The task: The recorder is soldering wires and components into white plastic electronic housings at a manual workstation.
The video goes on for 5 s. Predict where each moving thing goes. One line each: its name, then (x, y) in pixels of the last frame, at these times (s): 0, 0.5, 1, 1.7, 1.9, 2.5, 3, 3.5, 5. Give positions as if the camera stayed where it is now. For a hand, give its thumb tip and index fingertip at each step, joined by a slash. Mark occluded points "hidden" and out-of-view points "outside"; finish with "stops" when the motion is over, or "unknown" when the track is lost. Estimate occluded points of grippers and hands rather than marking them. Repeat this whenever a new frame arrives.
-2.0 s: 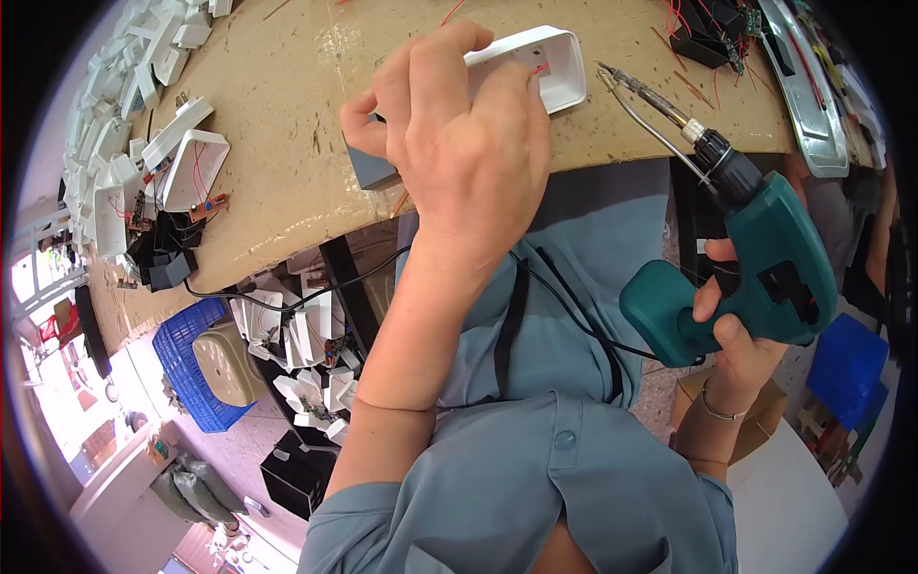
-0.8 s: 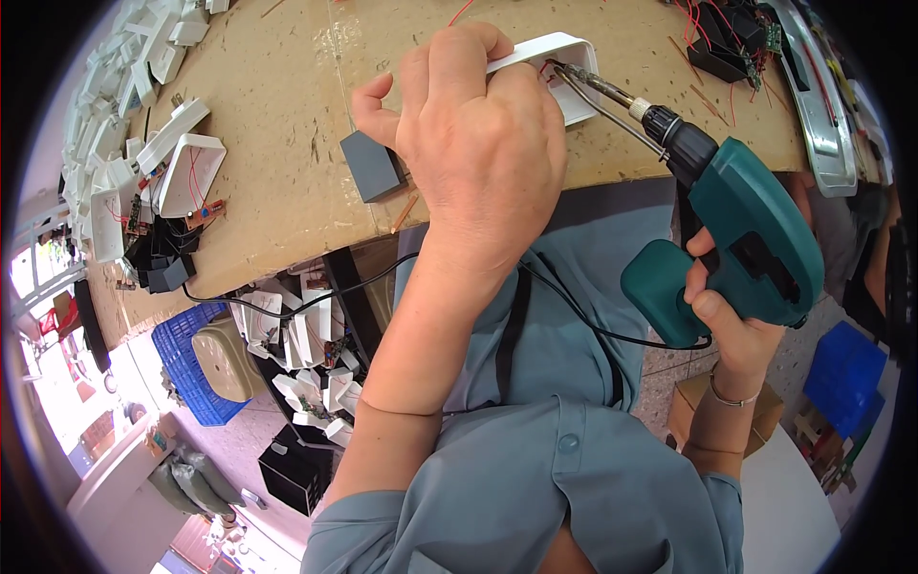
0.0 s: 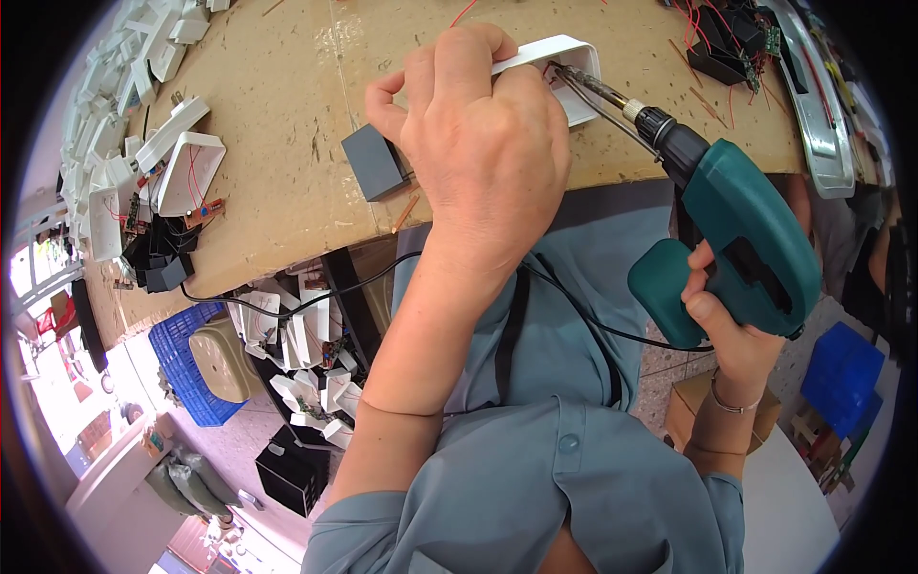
green soldering gun: (743, 232) (750, 236) (749, 240) (781, 283) (803, 295) (800, 276) (808, 264) (811, 263) (779, 184)
white plastic housing: (539, 83) (540, 81) (539, 82) (516, 73) (239, 51) (119, 165) (124, 177) stops
white plastic housing: hidden hidden hidden hidden outside outside outside (540, 80) (520, 63)
black block with wired circuit board: (376, 162) (376, 162) (376, 162) (376, 162) (354, 163) (190, 226) hidden hidden hidden
left hand: (528, 91)/(523, 98) (533, 91)/(523, 93) (533, 92)/(523, 92) (497, 73)/(490, 63) (237, 69)/(257, 66) (114, 154)/(113, 154) outside (514, 81)/(534, 34) unknown
right hand: (685, 295)/(708, 236) (691, 296)/(746, 204) (692, 296)/(752, 196) (741, 345)/(765, 253) (761, 348)/(790, 249) (759, 328)/(791, 227) (767, 325)/(794, 223) (772, 319)/(803, 225) (769, 245)/(733, 145)

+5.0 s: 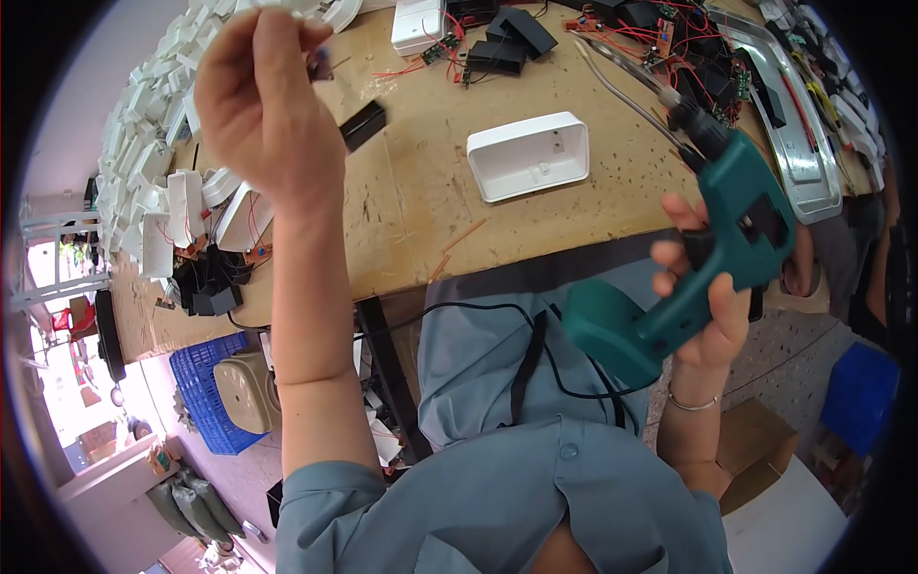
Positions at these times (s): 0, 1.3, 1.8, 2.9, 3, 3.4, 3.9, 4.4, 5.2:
green soldering gun: (739, 222) (653, 167) (656, 171) (720, 293) (717, 286) (710, 272) (707, 264) (705, 265) (705, 271)
black block with wired circuit board: (361, 125) (392, 214) stops
left hand: (277, 25)/(273, 10) (545, 220)/(553, 212) (533, 187)/(536, 182) (527, 150)/(524, 159) stops
right hand: (729, 276)/(701, 196) (665, 181)/(621, 143) (671, 188)/(618, 147) (671, 349)/(702, 271) (667, 342)/(699, 266) (661, 327)/(679, 270) (658, 319)/(678, 271) (655, 320)/(676, 278) (654, 324)/(674, 287)

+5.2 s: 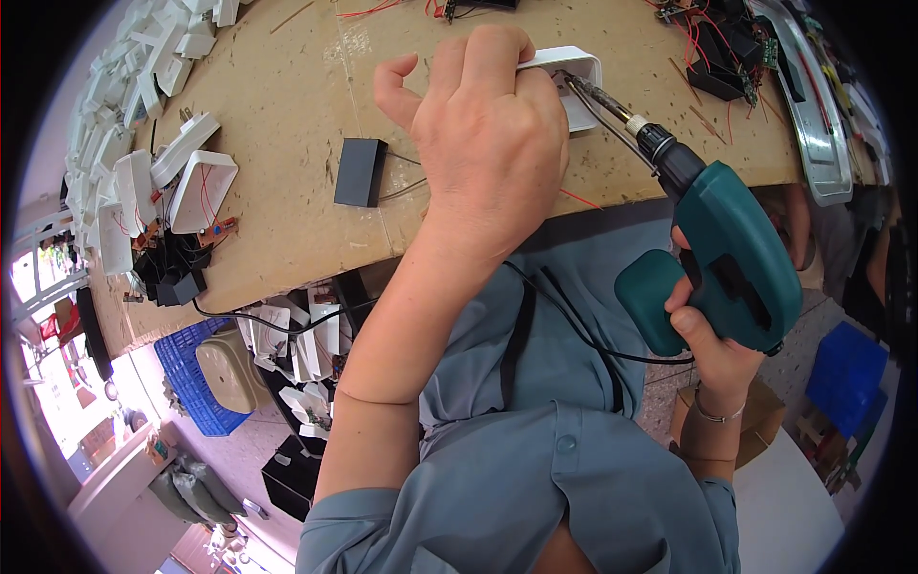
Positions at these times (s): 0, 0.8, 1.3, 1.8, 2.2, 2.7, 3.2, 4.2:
green soldering gun: (732, 250) (744, 279) (773, 290) (772, 295) (771, 297) (745, 303) (723, 276) (715, 256)
left hand: (536, 85)/(529, 86) (536, 85)/(529, 86) (543, 162)/(553, 145) (547, 201)/(556, 191) (555, 154)/(563, 148) (538, 105)/(539, 99) (552, 76)/(545, 79) (568, 70)/(558, 77)
right hand: (671, 305)/(695, 264) (681, 333)/(721, 248) (711, 336)/(760, 247) (720, 347)/(752, 258) (717, 351)/(755, 262) (681, 354)/(723, 271) (659, 332)/(701, 251) (654, 315)/(680, 269)

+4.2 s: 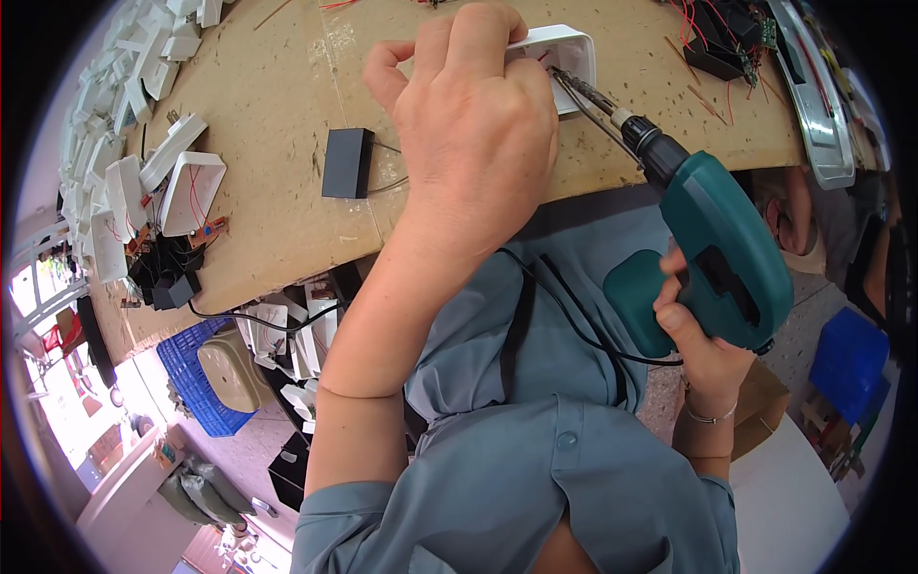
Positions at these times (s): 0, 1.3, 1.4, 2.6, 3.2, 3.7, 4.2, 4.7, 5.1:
green soldering gun: (720, 241) (727, 249) (726, 249) (742, 278) (742, 286) (734, 263) (727, 245) (740, 261) (761, 288)
left hand: (559, 47)/(549, 55) (554, 47)/(548, 51) (554, 47)/(548, 51) (552, 58)/(542, 59) (524, 64)/(519, 53) (554, 60)/(549, 55) unknown
right hand: (657, 303)/(683, 255) (660, 311)/(686, 270) (661, 309)/(679, 280) (675, 338)/(726, 246) (672, 342)/(723, 247) (666, 320)/(706, 243) (660, 304)/(703, 228) (669, 324)/(711, 245) (692, 345)/(739, 253)

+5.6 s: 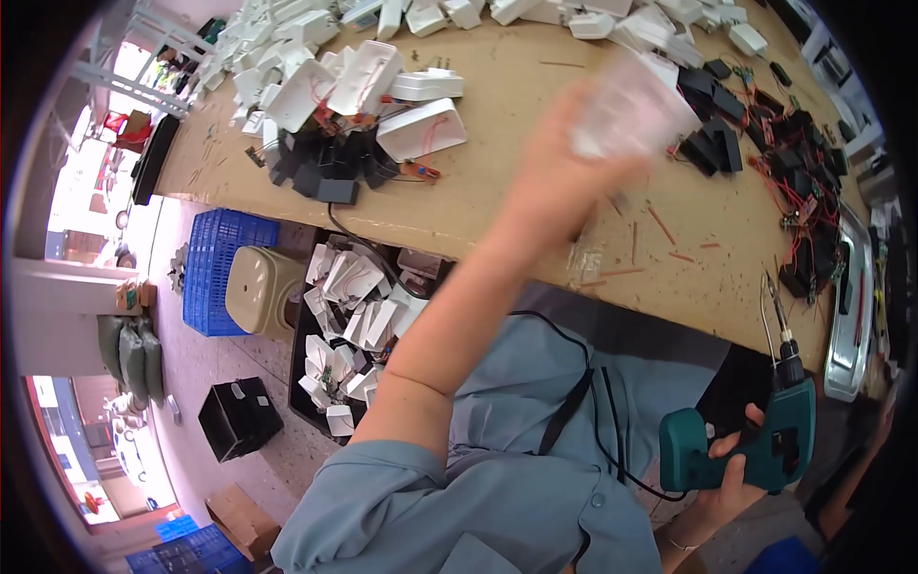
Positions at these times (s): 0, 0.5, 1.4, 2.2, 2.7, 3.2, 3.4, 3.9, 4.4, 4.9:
green soldering gun: (777, 428) (782, 414) (794, 398) (793, 419) (780, 424) (796, 417) (791, 418) (786, 403) (784, 343) (764, 304)
white plastic housing: (631, 109) (332, 36) (345, 59) stops
white plastic housing: hidden hidden (604, 19) (711, 235) (705, 241) stops
black block with wired circuit board: (452, 169) (355, 148) hidden hidden hidden hidden hidden hidden hidden hidden
black block with wired circuit board: hidden hidden (712, 152) (712, 152) (712, 152) (702, 87) (675, 66) (539, 147) (557, 200) (557, 200)
black block with wired circuit board: hidden hidden (739, 147) (739, 147) (739, 147) (708, 155) (716, 189) stops
left hand: (628, 155)/(611, 98) (350, 38)/(312, 24) outside (691, 230)/(697, 182) (675, 162)/(665, 151) (667, 41)/(672, 53) (628, 20)/(639, 32) (564, 188)/(548, 179) (621, 205)/(625, 192) (643, 257)/(655, 243)
right hand: (741, 453)/(780, 411) (750, 436)/(784, 395) (768, 414)/(788, 381) (757, 437)/(788, 398) (747, 439)/(783, 406) (763, 434)/(792, 398) (760, 436)/(789, 399) (757, 427)/(786, 381) (767, 376)/(765, 311) (758, 327)/(746, 278)

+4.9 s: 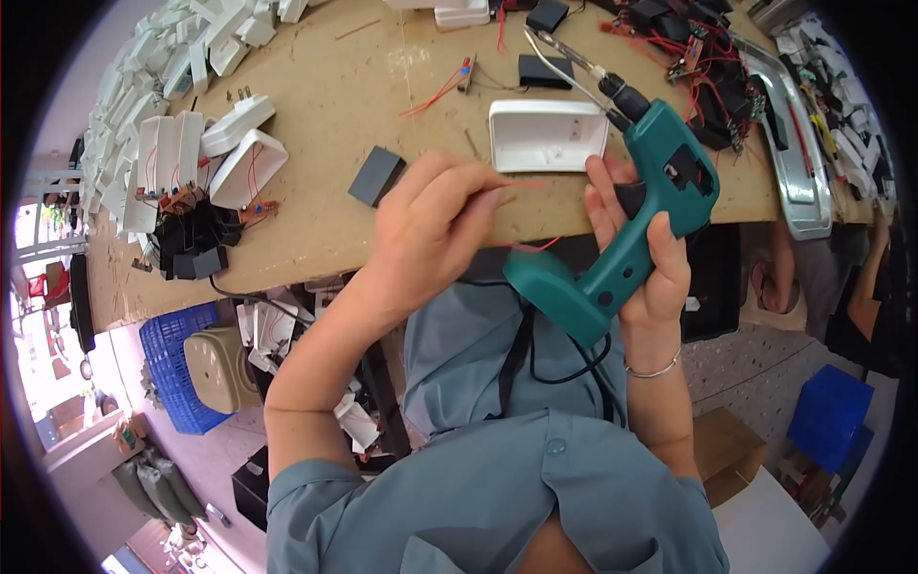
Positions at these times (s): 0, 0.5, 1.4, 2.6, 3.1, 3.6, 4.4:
green soldering gun: (668, 179) (726, 234) (693, 335) (674, 295) stops
left hand: (490, 194)/(493, 174) (527, 190)/(539, 177) (570, 135)/(570, 128) (571, 131)/(560, 126) (559, 139)/(551, 136) (566, 131)/(557, 129) (565, 134)/(559, 130)
right hand: (668, 210)/(637, 158) (708, 289)/(688, 206) (633, 375)/(673, 308) (610, 344)/(636, 298) (614, 347)/(643, 302) (612, 350)/(644, 294) (610, 351)/(645, 292)

